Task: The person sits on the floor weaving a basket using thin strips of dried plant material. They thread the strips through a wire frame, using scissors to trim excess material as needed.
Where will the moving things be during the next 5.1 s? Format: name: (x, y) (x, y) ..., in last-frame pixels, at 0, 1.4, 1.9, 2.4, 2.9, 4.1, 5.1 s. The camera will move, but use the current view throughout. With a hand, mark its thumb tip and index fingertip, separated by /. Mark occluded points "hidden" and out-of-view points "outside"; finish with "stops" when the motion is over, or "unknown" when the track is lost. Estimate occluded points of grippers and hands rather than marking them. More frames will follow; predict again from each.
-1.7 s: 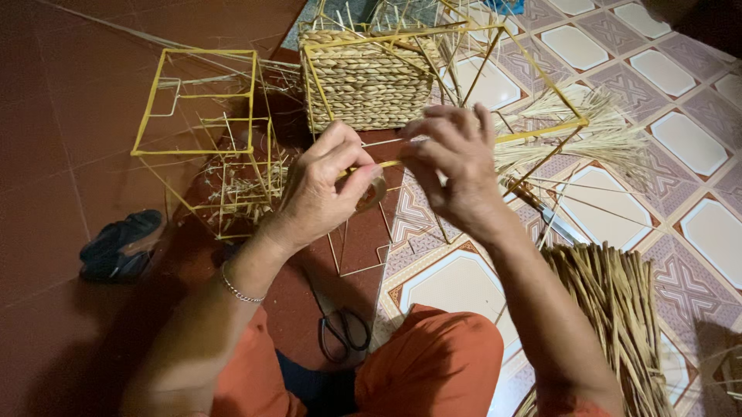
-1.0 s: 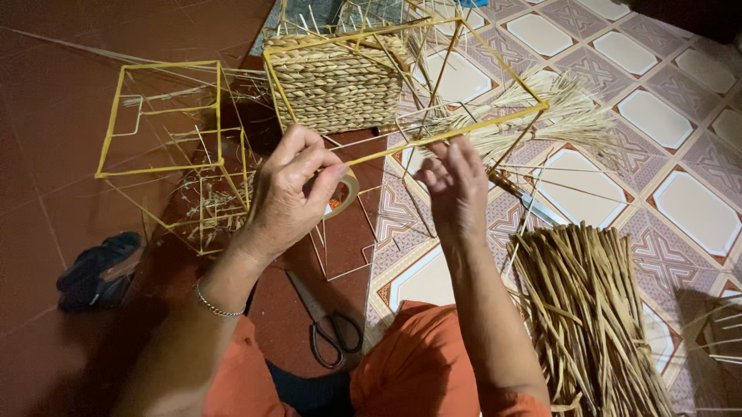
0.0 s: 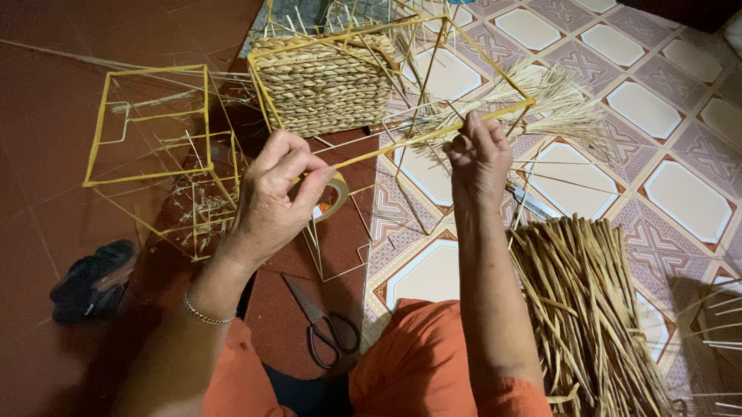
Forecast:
long rectangular wire basket frame: (392, 125) (388, 127) (389, 127) (387, 129) (391, 124) (379, 123) (371, 123)
right hand: (473, 114)/(477, 133) (533, 106)/(511, 115) (534, 97)/(535, 92) (539, 83)/(535, 80) (448, 124)/(454, 124) (410, 136)/(410, 124) (344, 157)/(345, 145)

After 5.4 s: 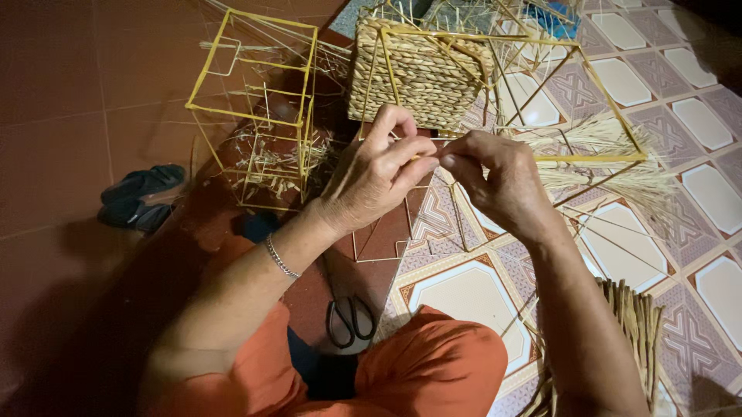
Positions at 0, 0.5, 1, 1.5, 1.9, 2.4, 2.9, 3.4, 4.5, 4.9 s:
long rectangular wire basket frame: (482, 137) (486, 133) (485, 130) (482, 130) (502, 120) (513, 183) (455, 206) (458, 207) (475, 210) (481, 215)
roll of yellow tape: hidden (382, 170) (365, 180) (365, 192) (390, 164) (602, 155) (586, 262) (553, 278) (419, 218) (362, 187)
left hand: (441, 164)/(432, 151) (391, 183)/(391, 138) (366, 168)/(376, 162) (385, 176)/(391, 167) (373, 190)/(380, 180) (549, 189)/(576, 169) (569, 258)/(581, 249) (538, 272)/(542, 269) (418, 202)/(410, 214) (356, 168)/(353, 179)
right hand: (443, 164)/(443, 158) (450, 161)/(441, 150) (448, 161)/(439, 154) (421, 156)/(429, 150) (461, 117)/(460, 112) (689, 128)/(684, 135) (633, 274)/(625, 276) (593, 290)/(584, 291) (597, 291)/(608, 297) (605, 299)/(612, 303)

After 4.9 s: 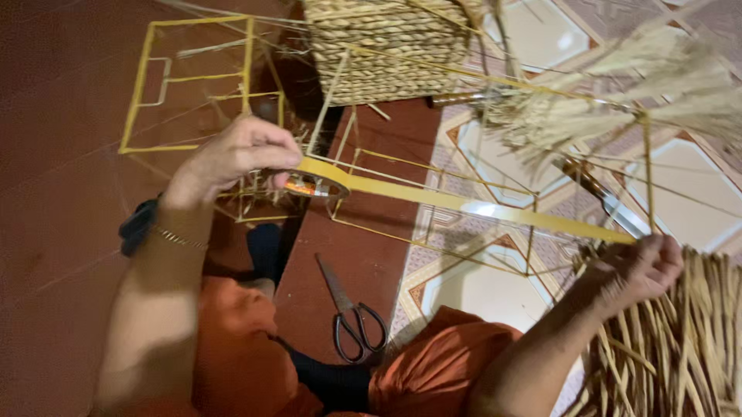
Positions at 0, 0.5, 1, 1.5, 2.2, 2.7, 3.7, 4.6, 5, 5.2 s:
left hand: (296, 160)/(299, 171) (297, 157)/(267, 160) (300, 155)/(277, 156) (310, 157)/(319, 155) (323, 184)/(317, 182) (320, 209)/(312, 210) (324, 208)/(317, 206) stops
right hand: (656, 241)/(668, 244) (660, 239)/(668, 242) (652, 238)/(665, 241) (655, 236)/(663, 241) (665, 262)/(647, 255) (654, 226)/(652, 212) (568, 217)/(580, 203) (498, 218)/(515, 196) (492, 219)/(508, 200) (491, 219)/(505, 206)

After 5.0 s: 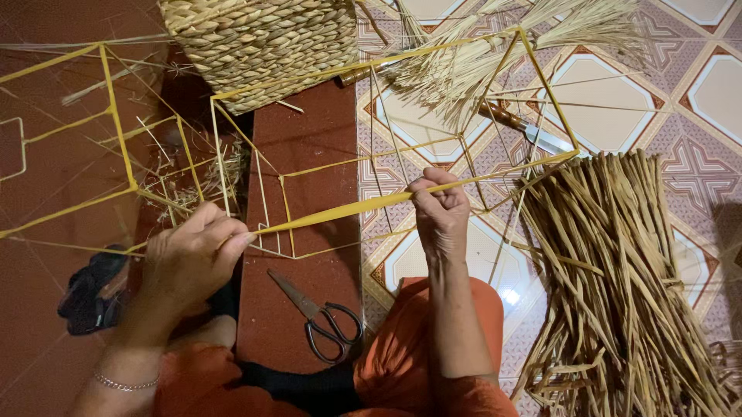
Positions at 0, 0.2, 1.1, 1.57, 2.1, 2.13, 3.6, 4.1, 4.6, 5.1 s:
right hand: (422, 192)/(432, 170) (422, 192)/(432, 176) (451, 184)/(446, 178) (472, 179)/(468, 182) (511, 170)/(510, 159) (514, 170)/(515, 158) (538, 155)/(553, 145) (502, 158)/(494, 146) (453, 171)/(445, 160) (428, 176)/(435, 162)

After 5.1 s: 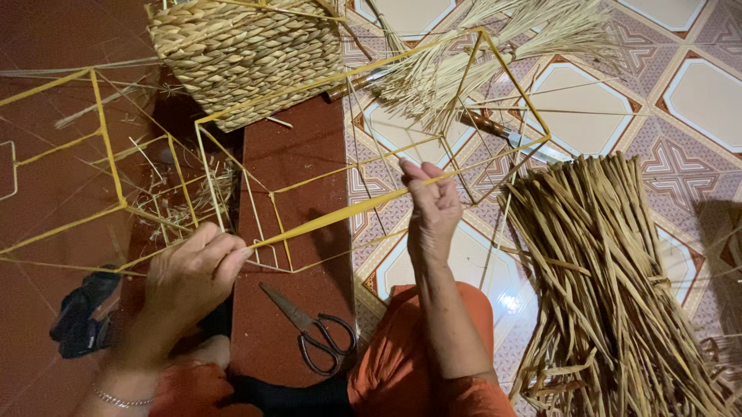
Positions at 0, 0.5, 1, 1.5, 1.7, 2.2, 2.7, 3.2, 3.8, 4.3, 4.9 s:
left hand: (247, 250)/(239, 251) (251, 247)/(243, 249) (251, 247)/(243, 252) (262, 245)/(251, 249) (262, 248)/(251, 248) (272, 246)/(264, 248) (279, 246)/(265, 249) (283, 251)/(272, 251) (280, 257)/(276, 248) stops
right hand: (416, 181)/(423, 167) (405, 183)/(398, 184) (396, 193)/(394, 188) (364, 206)/(361, 207) (366, 204)/(364, 205) (339, 218)/(341, 211) (326, 225)/(332, 216) (332, 228)/(336, 216) (356, 209)/(341, 195) (383, 196)/(382, 206) (399, 195)/(390, 188)

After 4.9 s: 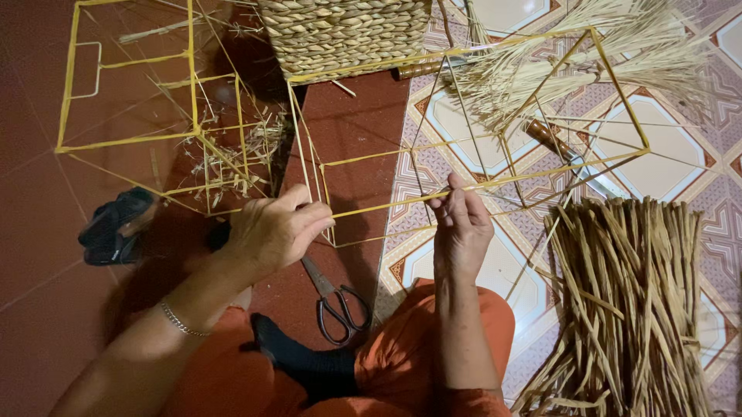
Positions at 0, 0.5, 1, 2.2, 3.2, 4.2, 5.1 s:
right hand: (460, 193)/(451, 183) (468, 193)/(471, 169) (481, 196)/(476, 185) (501, 191)/(504, 178) (492, 186)/(459, 184) (382, 217)/(360, 204) (373, 223)/(377, 212)

